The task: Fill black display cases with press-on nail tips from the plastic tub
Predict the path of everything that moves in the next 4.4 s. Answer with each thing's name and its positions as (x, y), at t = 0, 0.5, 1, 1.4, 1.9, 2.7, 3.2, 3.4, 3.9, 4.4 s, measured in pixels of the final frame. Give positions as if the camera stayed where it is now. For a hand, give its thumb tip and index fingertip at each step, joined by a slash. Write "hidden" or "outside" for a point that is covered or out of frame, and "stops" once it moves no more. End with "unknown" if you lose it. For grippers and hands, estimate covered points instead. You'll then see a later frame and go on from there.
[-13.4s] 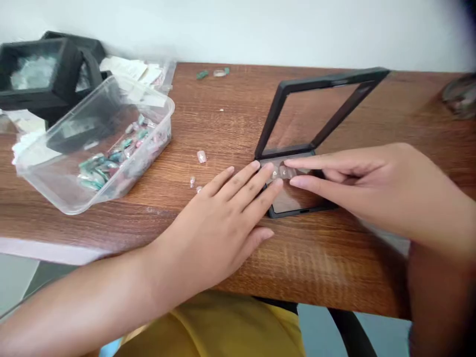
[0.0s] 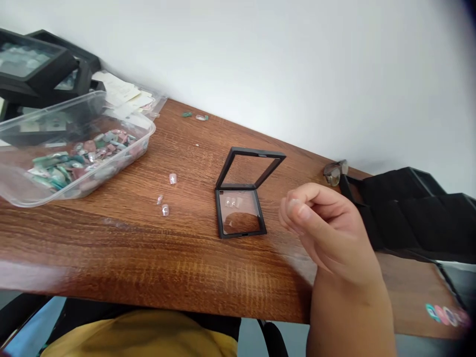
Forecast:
glossy translucent nude nail tip: hidden hidden hidden hidden (280, 228) (281, 232) (284, 240) (284, 240) (288, 251) (285, 245)
right hand: (293, 204)/(297, 217) (301, 199)/(302, 213) (282, 205)/(287, 216) (284, 221)/(283, 231) (283, 226)/(277, 238) (281, 232)/(281, 238) (281, 242)/(284, 234) (280, 247)/(277, 235) (279, 255)/(282, 260) (276, 243)/(276, 251)

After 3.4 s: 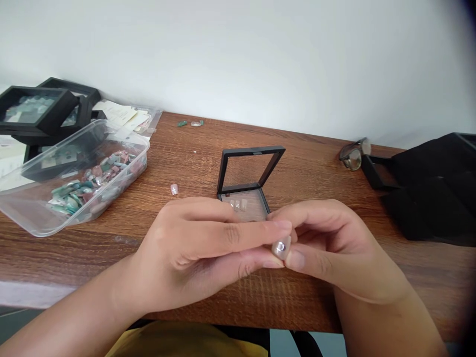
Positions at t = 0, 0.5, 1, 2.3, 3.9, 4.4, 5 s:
glossy translucent nude nail tip: (281, 247) (288, 259) (283, 252) (277, 265) (279, 245) (276, 244) (273, 238)
left hand: (272, 259)/(288, 238) (274, 265)/(295, 241) (277, 258)/(304, 245) (289, 279)/(296, 266) (289, 267)/(281, 245) (283, 271)/(275, 249) (288, 263)/(281, 248)
right hand: (277, 255)/(271, 243) (276, 264)/(282, 269) (273, 250)/(274, 259) (267, 254)/(268, 264) (283, 241)/(277, 246) unknown

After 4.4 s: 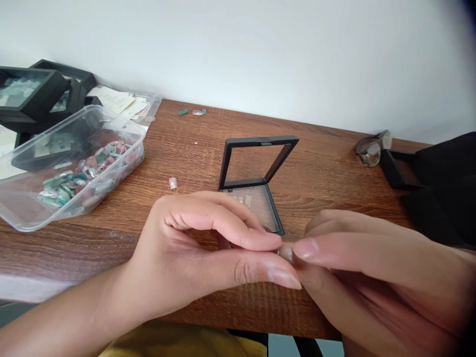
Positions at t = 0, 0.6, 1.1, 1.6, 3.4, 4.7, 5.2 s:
glossy translucent nude nail tip: (286, 253) (281, 243) (288, 230) (294, 219) hidden (255, 203) (255, 203)
left hand: (294, 286)/(286, 261) (300, 276)/(293, 260) (285, 242)/(291, 251) (271, 216)/(262, 225) (264, 237)/(278, 241) unknown

